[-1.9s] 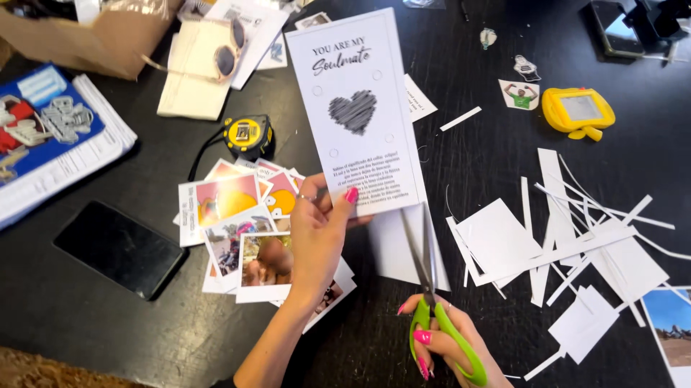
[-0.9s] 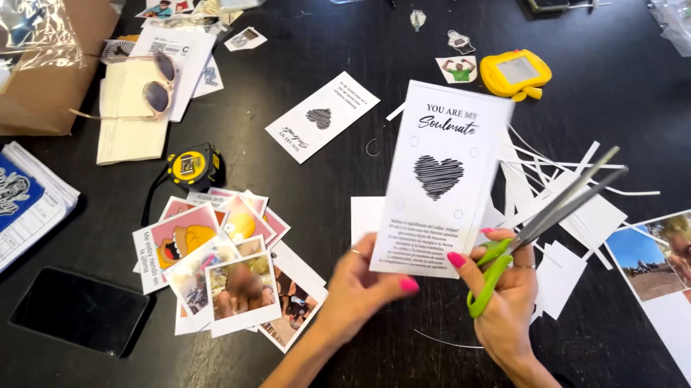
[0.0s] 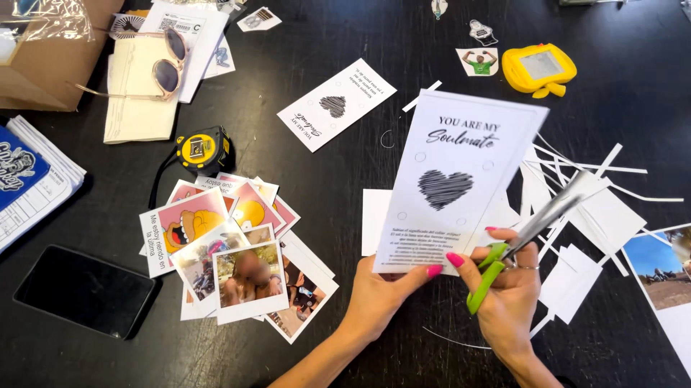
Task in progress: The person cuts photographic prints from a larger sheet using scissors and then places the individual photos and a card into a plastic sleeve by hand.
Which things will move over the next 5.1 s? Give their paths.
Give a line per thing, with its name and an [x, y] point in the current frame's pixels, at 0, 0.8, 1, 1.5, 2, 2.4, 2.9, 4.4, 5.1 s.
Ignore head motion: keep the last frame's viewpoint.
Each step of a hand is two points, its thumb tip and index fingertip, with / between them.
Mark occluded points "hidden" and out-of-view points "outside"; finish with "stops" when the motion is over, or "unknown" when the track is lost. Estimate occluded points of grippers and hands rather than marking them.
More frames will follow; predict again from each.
large white Soulmate card with heart: [445, 188] [331, 146] [335, 146] [337, 146] [339, 144] [343, 142] [346, 141] [352, 138] [340, 149]
green-handled scissors: [509, 249] [416, 279] [420, 279] [421, 280] [423, 279] [423, 279] [423, 279] [429, 277] [429, 276]
left hand: [436, 269]/[434, 246] [369, 232]/[370, 210] [371, 234]/[375, 213] [371, 236]/[377, 215] [374, 236]/[378, 217] [375, 236]/[378, 214] [376, 239]/[382, 219] [382, 243]/[387, 216] [336, 218]/[332, 199]
right hand: [456, 258]/[489, 234] [396, 313]/[390, 281] [395, 312]/[391, 285] [396, 312]/[392, 286] [397, 311]/[394, 287] [396, 307]/[397, 289] [397, 305]/[398, 291] [405, 302]/[405, 291] [403, 310]/[400, 289]

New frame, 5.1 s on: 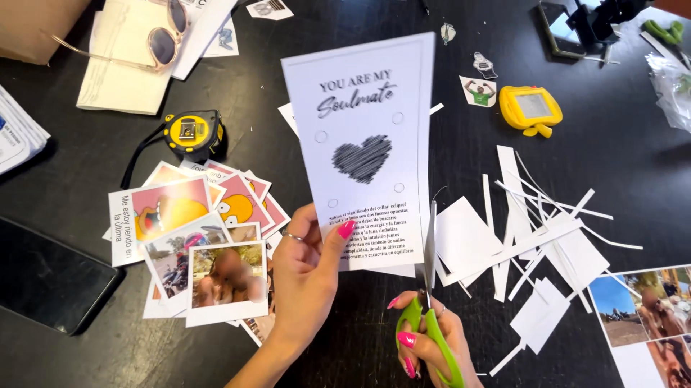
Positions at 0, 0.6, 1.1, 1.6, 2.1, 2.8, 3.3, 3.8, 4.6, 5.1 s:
large white Soulmate card with heart: [364, 160] [413, 198] [409, 195] [409, 195] [409, 195] [410, 195] [425, 210] [443, 226] stops
green-handled scissors: [425, 299] [445, 291] [447, 293] [447, 293] [447, 294] [448, 298] [463, 305] [478, 300] stops
left hand: [350, 230]/[346, 209] [379, 252]/[383, 238] [379, 253]/[383, 236] [379, 253]/[383, 234] [379, 254]/[384, 235] [380, 254]/[386, 230] [393, 265]/[400, 243] [408, 280]/[417, 258] stops
right hand: [396, 331]/[393, 308] [413, 310]/[412, 281] [414, 308]/[415, 278] [414, 307]/[413, 282] [417, 307]/[414, 285] [418, 306]/[416, 292] [423, 302]/[422, 277] [443, 307]/[450, 265] [437, 309]/[449, 268] [435, 307]/[448, 271]

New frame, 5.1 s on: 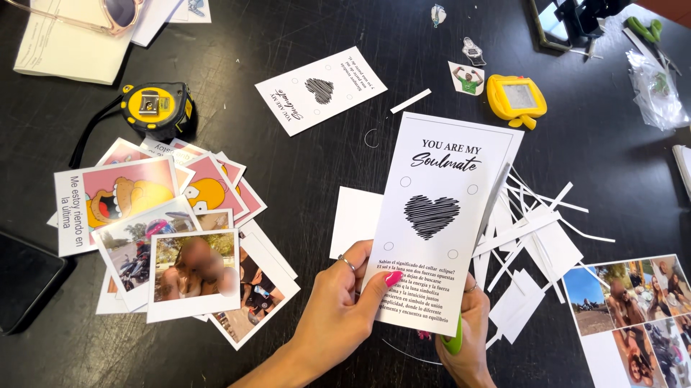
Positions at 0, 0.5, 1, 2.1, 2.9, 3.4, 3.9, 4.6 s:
large white Soulmate card with heart: [433, 220] [433, 219] [442, 228] [451, 237] [408, 261] [413, 246] [426, 217] [389, 177]
green-handled scissors: [462, 295] [463, 295] [469, 301] [476, 301] [544, 254] [537, 260] [555, 268] [463, 288]
left hand: [394, 274]/[406, 253] [395, 274]/[406, 254] [402, 280]/[412, 257] [413, 288]/[424, 261] [338, 262]/[366, 225] [444, 349]/[449, 355] [489, 264]/[471, 234] [473, 223]/[466, 209]
right hand: [418, 300]/[432, 262] [417, 299]/[430, 264] [424, 296]/[437, 266] [430, 290]/[441, 266] [491, 261]/[513, 241] [495, 263]/[519, 248] [507, 269]/[531, 258] [433, 316]/[429, 274]

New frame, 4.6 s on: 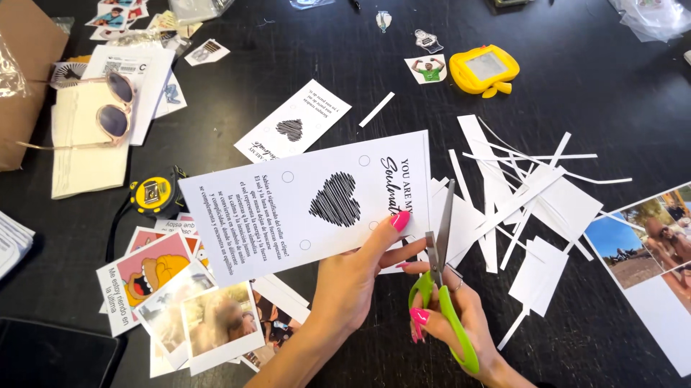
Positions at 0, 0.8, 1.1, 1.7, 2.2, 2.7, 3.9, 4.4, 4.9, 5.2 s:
large white Soulmate card with heart: [322, 202] [323, 208] [322, 209] [324, 210] [324, 212] [326, 213] [327, 213] [350, 225] stops
green-handled scissors: [437, 277] [436, 280] [437, 281] [439, 281] [440, 280] [441, 280] [442, 277] [456, 272] stops
left hand: [403, 220]/[405, 206] [402, 225]/[402, 208] [402, 226]/[403, 207] [402, 226]/[405, 209] [401, 228]/[405, 210] [401, 228]/[408, 213] [402, 228]/[411, 214] [427, 242]/[433, 233] stops
right hand: [413, 311]/[406, 271] [409, 304]/[404, 276] [410, 305]/[404, 277] [411, 305]/[404, 280] [411, 304]/[407, 286] [413, 302]/[409, 286] [415, 303]/[410, 288] [424, 294]/[427, 285] [428, 292]/[424, 281] [431, 291]/[425, 280]

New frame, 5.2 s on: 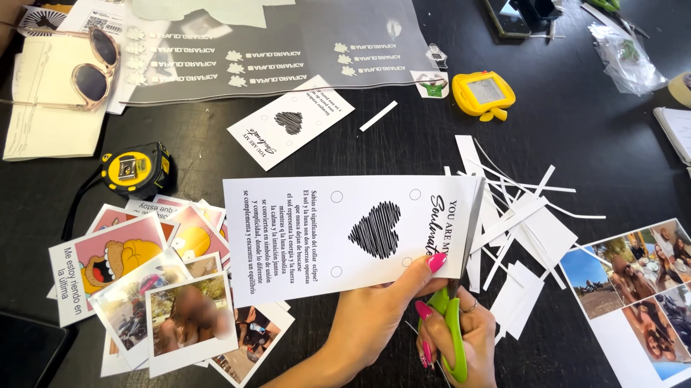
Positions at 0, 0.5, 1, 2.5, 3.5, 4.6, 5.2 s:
large white Soulmate card with heart: [356, 234] [356, 234] [345, 219] [185, 252] stops
green-handled scissors: [452, 289] [451, 289] [518, 258] [589, 355] [594, 204] [582, 203] [582, 203]
blank white rectangular paper offcut: hidden hidden [326, 301] [401, 259] [445, 300] [426, 233] hidden
pile of white paper scraps and strips: [513, 224] [513, 224] [513, 224] [513, 224] [513, 224] [472, 235] [431, 278]
left hand: [438, 260]/[442, 253] [438, 260]/[440, 251] [429, 263]/[428, 244] [413, 301]/[396, 236] [464, 335]/[471, 317] [403, 291]/[410, 218] [408, 207]/[424, 176]
right hand: [424, 308]/[418, 296] [421, 307]/[416, 302] [481, 285]/[484, 255] outside/[606, 357] [609, 236]/[607, 204] [482, 300]/[529, 227] [516, 243]/[513, 195]

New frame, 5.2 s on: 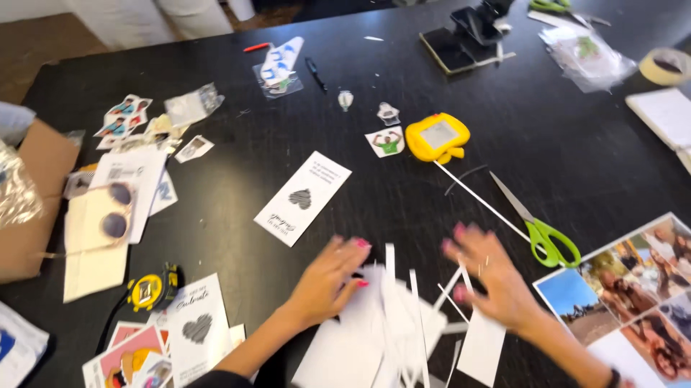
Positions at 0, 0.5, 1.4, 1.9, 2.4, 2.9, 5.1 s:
pile of white paper scraps and strips: [389, 329] [397, 321] [397, 321] [403, 319] [410, 317] [418, 314] [319, 296]
cutout of a person in a green shirt: [385, 142] [385, 142] [310, 123] [189, 135] [169, 164] stops
small black-and-white figure cutout: [389, 113] [389, 113] [330, 106] [219, 115] [217, 139] stops
small oval white cutout: [345, 99] [345, 99] [305, 109] [195, 118] [194, 141] stops
pale pink-framed sunglasses: [117, 211] [117, 211] [117, 211] [117, 211] [117, 211] hidden [185, 263]
left hand: [358, 269]/[366, 240] [334, 310]/[306, 268] unknown
right hand: [452, 286]/[445, 241] [423, 241]/[424, 208] [285, 121]/[310, 105] [184, 138]/[209, 123] [298, 288]/[296, 273] outside unknown

